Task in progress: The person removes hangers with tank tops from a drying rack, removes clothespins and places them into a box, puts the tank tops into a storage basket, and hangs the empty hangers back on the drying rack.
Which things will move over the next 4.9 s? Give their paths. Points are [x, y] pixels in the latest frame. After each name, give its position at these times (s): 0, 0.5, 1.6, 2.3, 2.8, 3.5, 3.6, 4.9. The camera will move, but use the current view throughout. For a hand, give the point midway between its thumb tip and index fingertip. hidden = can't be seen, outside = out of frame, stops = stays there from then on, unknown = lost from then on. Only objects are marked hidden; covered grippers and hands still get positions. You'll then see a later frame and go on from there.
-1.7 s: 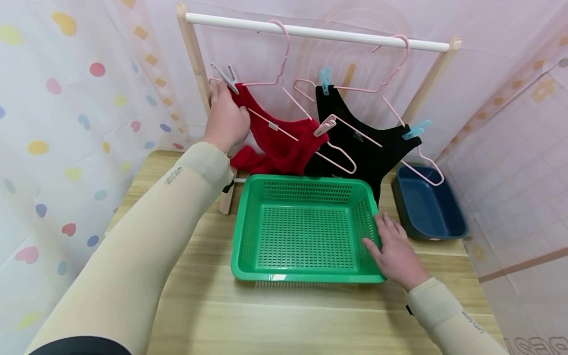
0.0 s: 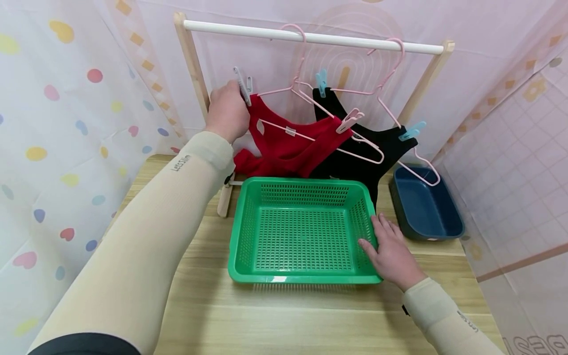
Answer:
pink hanger with white and pink clothespins: [295, 92] [307, 90] [316, 94] [315, 117] [313, 137] [305, 162] [305, 165] [305, 196]
red tank top: [286, 148] [291, 147] [296, 147] [295, 156] [291, 164] [294, 178] [294, 180] [285, 189]
left hand: [231, 99] [234, 96] [237, 93] [238, 112] [236, 132] [231, 169] [232, 172] [235, 203]

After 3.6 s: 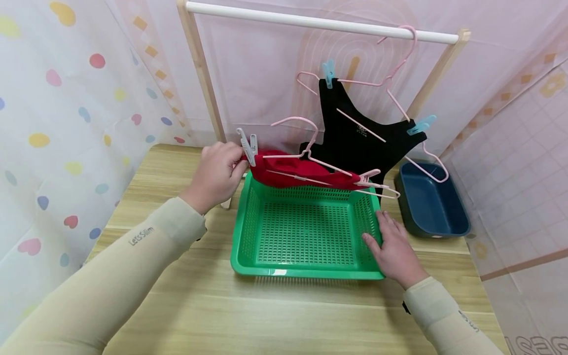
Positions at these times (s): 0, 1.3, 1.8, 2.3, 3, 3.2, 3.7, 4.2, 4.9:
pink hanger with white and pink clothespins: [309, 158] [308, 189] [307, 195] [308, 203] [308, 209] [306, 209] [304, 210] stops
red tank top: [297, 174] [288, 183] stops
left hand: [234, 163] [237, 195] [238, 199] [240, 204] stops
right hand: [356, 221] [359, 222] [366, 222] [375, 209] [331, 172] [317, 167] [286, 165] stops

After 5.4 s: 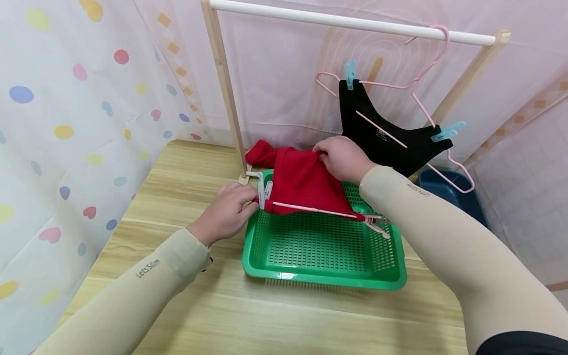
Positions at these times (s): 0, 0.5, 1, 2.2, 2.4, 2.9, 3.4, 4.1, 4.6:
red tank top: [302, 181] [305, 191] [301, 199] [298, 196] [298, 197] [300, 195] [303, 195] [302, 203] [304, 203]
right hand: [303, 156] [311, 173] [305, 192] [294, 173] [296, 172] [305, 166] [314, 173] [314, 193] [308, 187]

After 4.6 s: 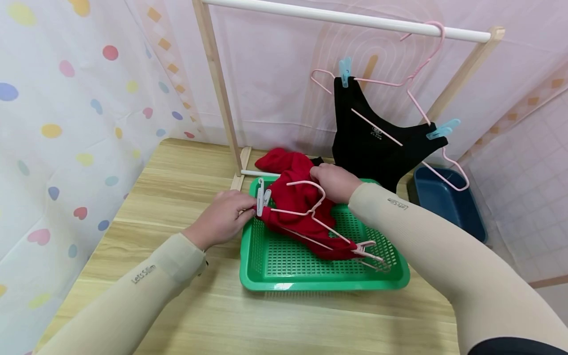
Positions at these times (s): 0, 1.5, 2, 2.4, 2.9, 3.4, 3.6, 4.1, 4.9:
red tank top: [299, 202] [298, 193] [300, 186] [303, 180] [308, 203] [310, 212] stops
right hand: [303, 186] [299, 170] [307, 160] [313, 153] [312, 189] [303, 182] [299, 172] [295, 176] [300, 171]

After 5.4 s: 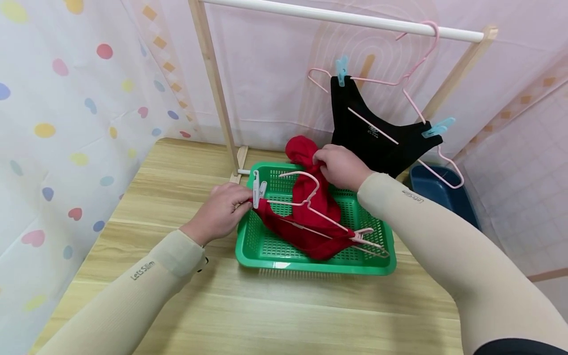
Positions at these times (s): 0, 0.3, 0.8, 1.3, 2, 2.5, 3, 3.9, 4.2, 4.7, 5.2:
pink hanger with white and pink clothespins: [307, 204] [308, 204] [308, 203] [309, 202] [310, 203] [310, 202] [311, 200] [313, 190] [313, 186] [313, 180] [313, 175]
red tank top: [310, 210] [311, 210] [311, 211] [312, 213] [311, 217] [312, 224] [313, 224] [315, 220] [316, 219] [314, 216] [313, 213]
left hand: [243, 203] [242, 202] [242, 202] [242, 202] [243, 203] [243, 203] [245, 201] [248, 195] [250, 194] [250, 192] [250, 188]
right hand: [305, 167] [308, 170] [311, 181] [314, 191] [318, 203] [320, 207] [322, 205] [331, 191] [333, 190] [340, 194] [346, 200]

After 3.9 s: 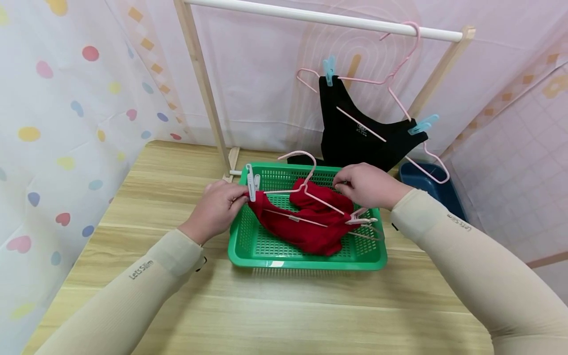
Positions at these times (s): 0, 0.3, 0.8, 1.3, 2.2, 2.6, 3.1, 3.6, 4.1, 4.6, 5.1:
pink hanger with white and pink clothespins: [304, 189] [304, 185] [305, 179] [304, 174] [309, 180] stops
right hand: [322, 189] [324, 188] [330, 192] [337, 198] [345, 196] stops

